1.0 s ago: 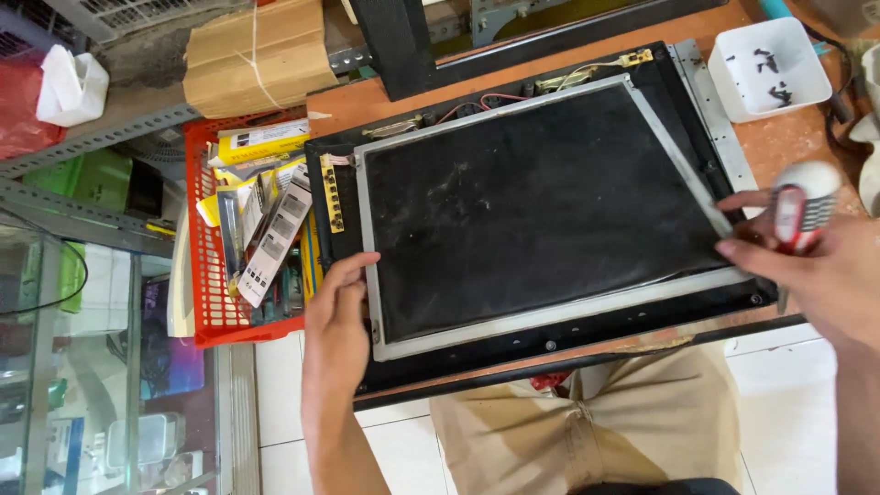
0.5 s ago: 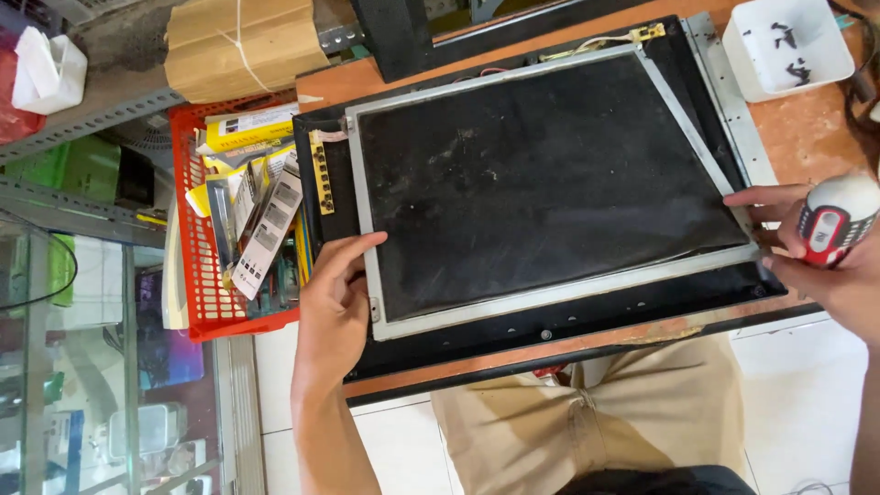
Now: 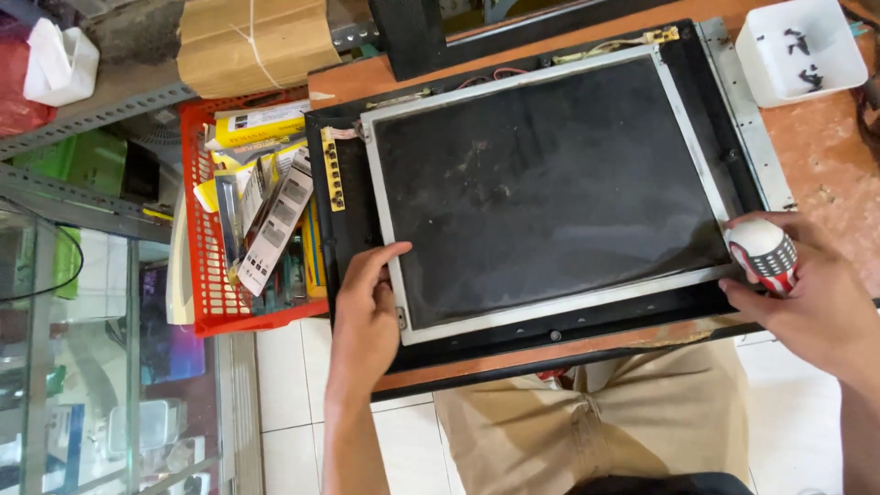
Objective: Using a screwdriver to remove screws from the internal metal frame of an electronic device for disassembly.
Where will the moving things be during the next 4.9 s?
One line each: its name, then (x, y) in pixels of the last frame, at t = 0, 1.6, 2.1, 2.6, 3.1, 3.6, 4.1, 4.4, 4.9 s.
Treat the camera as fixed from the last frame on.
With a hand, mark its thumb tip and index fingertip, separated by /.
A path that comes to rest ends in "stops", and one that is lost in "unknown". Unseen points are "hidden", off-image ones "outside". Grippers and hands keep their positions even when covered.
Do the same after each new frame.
red, white and black screwdriver: (765, 261) hidden (348, 139) (322, 158) (301, 158) (311, 149) (310, 158) (305, 173) (310, 144)
LCD panel with silver metal frame: (540, 193) (568, 200) (556, 208) stops
black plastic monitor back casing: (533, 201) (544, 212) (529, 222) stops
left hand: (382, 291)/(409, 246) (346, 239)/(343, 218) (343, 234)/(343, 203) stops

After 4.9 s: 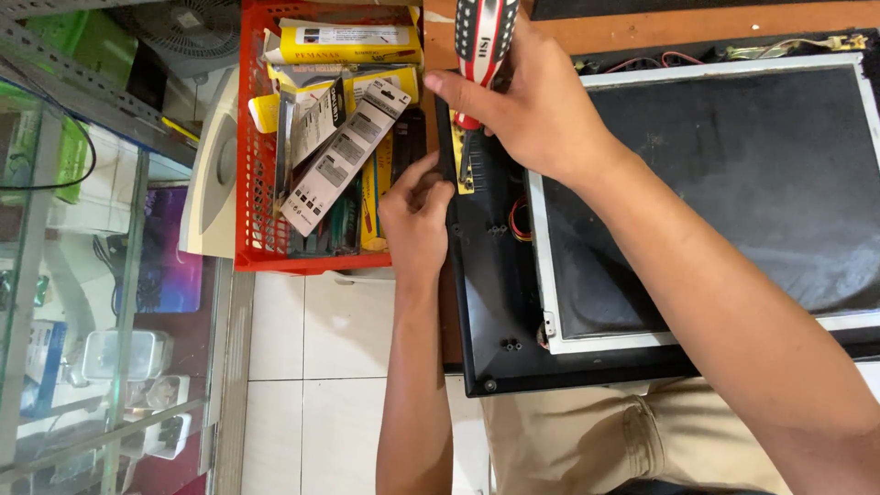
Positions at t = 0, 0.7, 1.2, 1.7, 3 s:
red, white and black screwdriver: (478, 66) (476, 98) (466, 98) (452, 100) (463, 90)
left hand: (447, 186)/(445, 153) (462, 172)/(464, 166) (467, 171)/(463, 155) (471, 160)/(465, 150) (489, 153)/(462, 153)
right hand: (434, 82)/(491, 80) (438, 153)/(450, 81) (439, 129)/(421, 84) (451, 96)/(412, 39) (467, 73)/(447, 20)

